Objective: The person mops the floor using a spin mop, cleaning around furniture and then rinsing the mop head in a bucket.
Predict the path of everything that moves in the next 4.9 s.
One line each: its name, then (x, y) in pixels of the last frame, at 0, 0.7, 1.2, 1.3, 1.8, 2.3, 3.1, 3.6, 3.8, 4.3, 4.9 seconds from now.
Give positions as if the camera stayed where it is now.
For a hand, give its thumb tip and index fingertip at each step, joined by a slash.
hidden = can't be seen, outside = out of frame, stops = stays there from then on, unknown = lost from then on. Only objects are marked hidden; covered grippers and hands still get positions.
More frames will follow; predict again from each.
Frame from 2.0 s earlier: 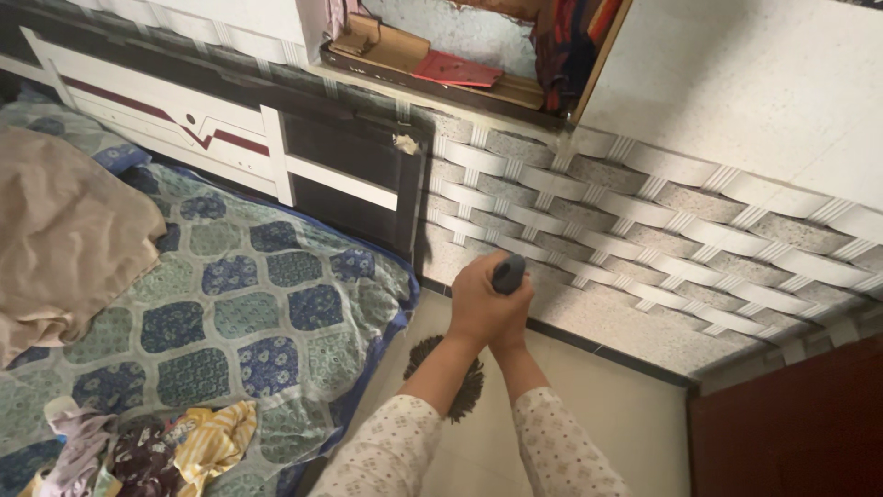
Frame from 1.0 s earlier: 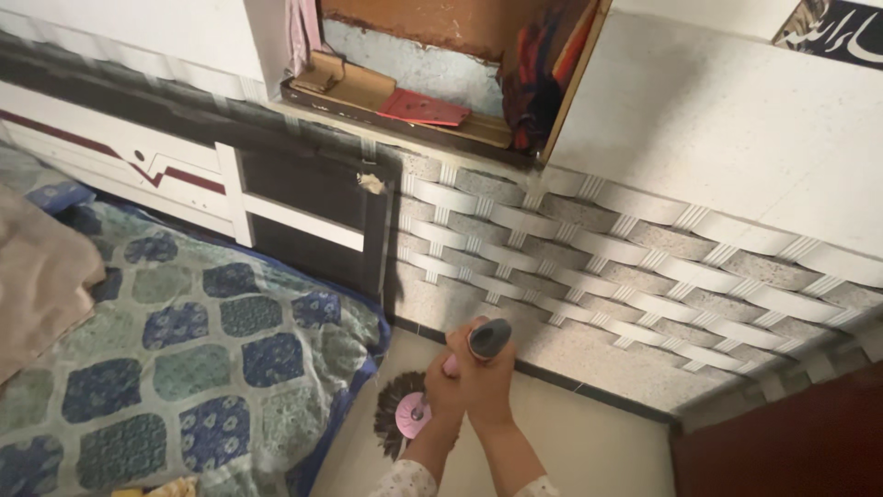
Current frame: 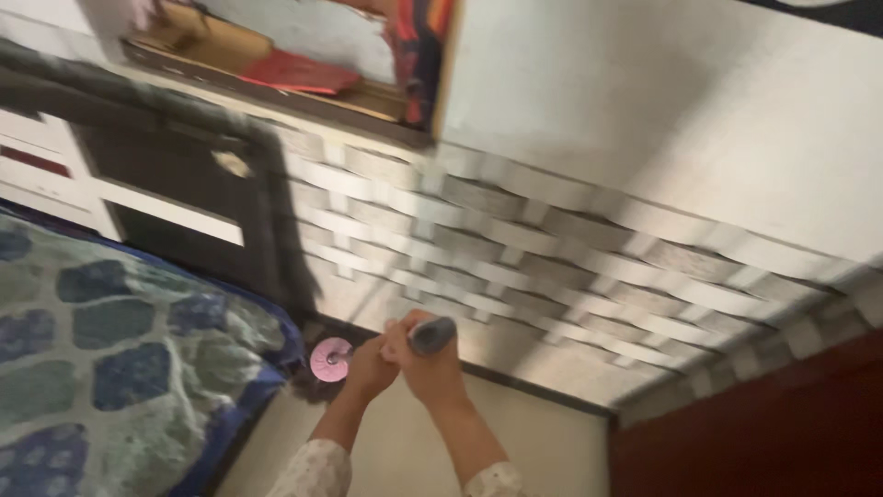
pink and grey spin mop: (375, 353) (690, 469) (566, 479) (478, 470) (171, 478) outside outside outside outside outside hidden
left hand: (401, 345)/(405, 343) (708, 479)/(694, 442) (573, 461)/(560, 443) (497, 444)/(483, 423) (245, 445)/(239, 409) outside outside outside outside outside outside
right hand: (387, 326)/(398, 346) (727, 433)/(739, 461) (562, 428)/(574, 461) (460, 419)/(473, 453) (64, 459)/(98, 458) outside outside outside outside outside unknown

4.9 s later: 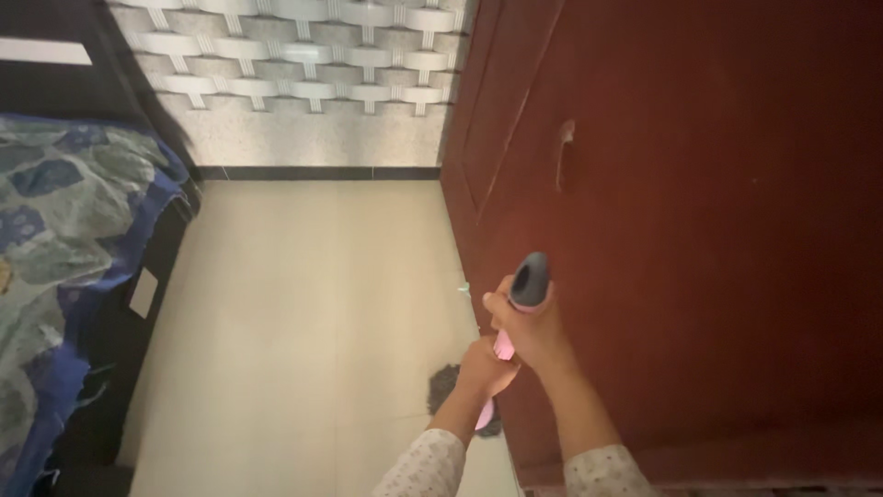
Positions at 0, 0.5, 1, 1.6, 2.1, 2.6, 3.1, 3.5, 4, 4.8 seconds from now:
pink and grey spin mop: (502, 352) (313, 403) outside outside outside outside outside outside outside outside
left hand: (514, 358)/(506, 349) (352, 394)/(346, 394) (60, 494)/(55, 487) outside/(365, 496) outside outside outside outside (332, 494)/(324, 488) outside
right hand: (483, 298)/(496, 306) (220, 364)/(242, 379) outside outside outside outside outside outside outside outside

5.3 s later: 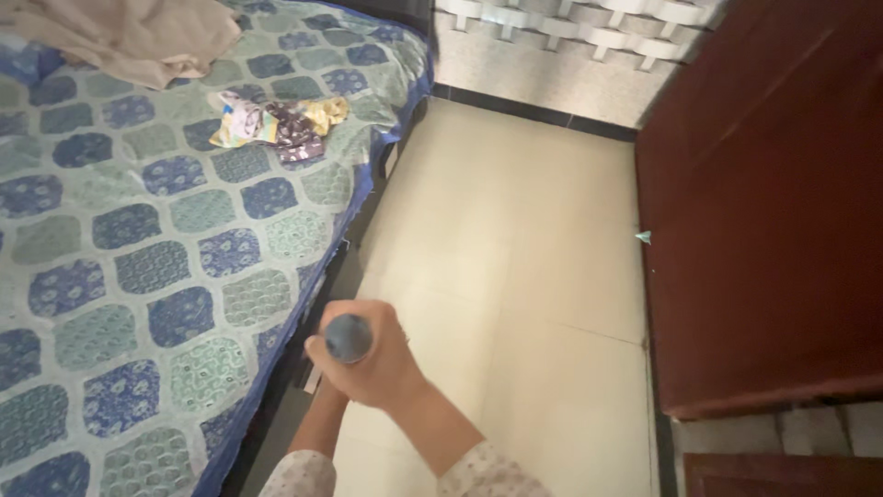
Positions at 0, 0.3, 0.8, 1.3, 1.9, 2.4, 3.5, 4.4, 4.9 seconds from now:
pink and grey spin mop: (345, 352) (465, 329) (680, 364) (737, 455) (402, 451) outside outside outside outside
left hand: (387, 334)/(394, 329) (482, 324)/(476, 323) (673, 372)/(666, 369) (726, 461)/(710, 439) (425, 419)/(419, 417) (387, 477)/(377, 464) outside outside outside
right hand: (324, 345)/(346, 352) (479, 315)/(494, 321) (760, 346)/(765, 358) (771, 409)/(789, 430) (369, 462)/(387, 472) outside outside outside unknown

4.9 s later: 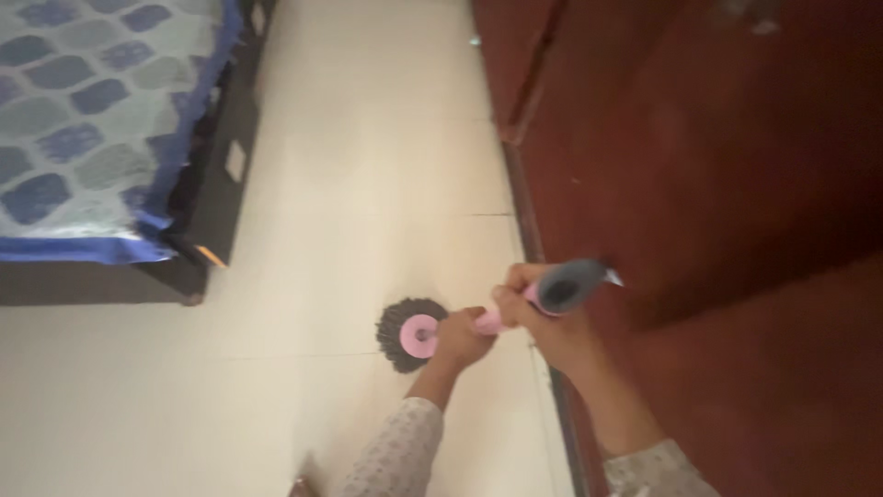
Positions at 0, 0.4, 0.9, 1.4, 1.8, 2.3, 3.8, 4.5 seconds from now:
pink and grey spin mop: (483, 324) (609, 397) (361, 408) (24, 456) (78, 495) outside outside hidden
left hand: (495, 330)/(485, 310) (613, 406)/(598, 386) (396, 381)/(391, 389) (135, 415)/(133, 408) (178, 448)/(180, 446) outside outside unknown
right hand: (494, 294)/(508, 311) (642, 362)/(656, 386) (304, 414)/(322, 408) outside outside outside unknown

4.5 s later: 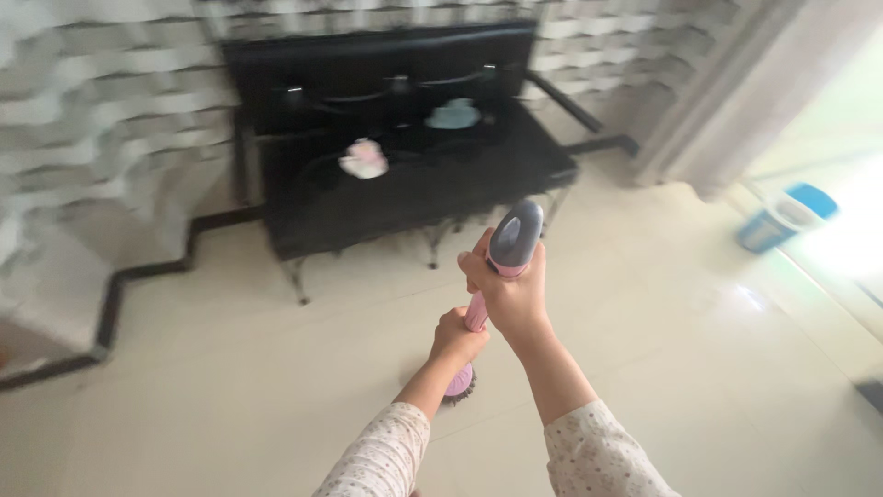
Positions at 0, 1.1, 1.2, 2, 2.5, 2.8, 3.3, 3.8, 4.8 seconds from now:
pink and grey spin mop: (475, 319) (809, 239) (833, 232) outside outside outside outside outside outside
left hand: (480, 330)/(480, 329) (770, 271)/(768, 272) (794, 263)/(791, 262) outside outside outside outside outside (878, 124)/(857, 128)
right hand: (465, 260)/(478, 271) outside outside outside outside outside outside outside outside

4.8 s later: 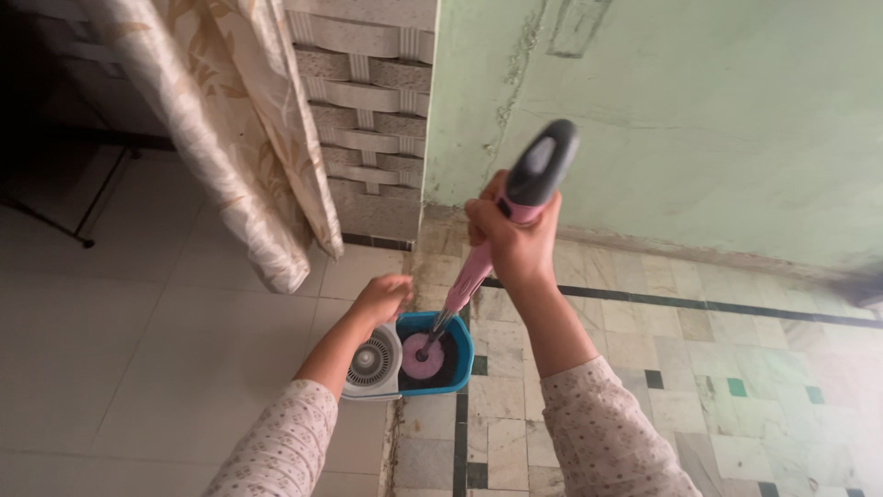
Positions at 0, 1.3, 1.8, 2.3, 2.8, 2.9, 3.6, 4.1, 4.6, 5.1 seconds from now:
pink and grey spin mop: (466, 283) (469, 286) (456, 286) (457, 292) (453, 294) (451, 296) (449, 307) (446, 312) (444, 326) (475, 280)
left hand: (411, 286)/(412, 279) (611, 173)/(570, 177) (566, 186)/(535, 191) (538, 209)/(513, 220) (522, 225)/(501, 234) (518, 229)/(498, 238) (506, 258)/(488, 265) (494, 268)/(477, 275) (488, 289)/(474, 296) (584, 185)/(568, 199)
right hand: (475, 197)/(487, 207) (521, 203)/(501, 184) (504, 208)/(485, 194) (495, 234)/(474, 228) (489, 251)/(468, 246) (488, 257)/(467, 253) (485, 287)/(463, 287) (480, 300)/(459, 299) (484, 302)/(457, 301) (547, 214)/(507, 218)

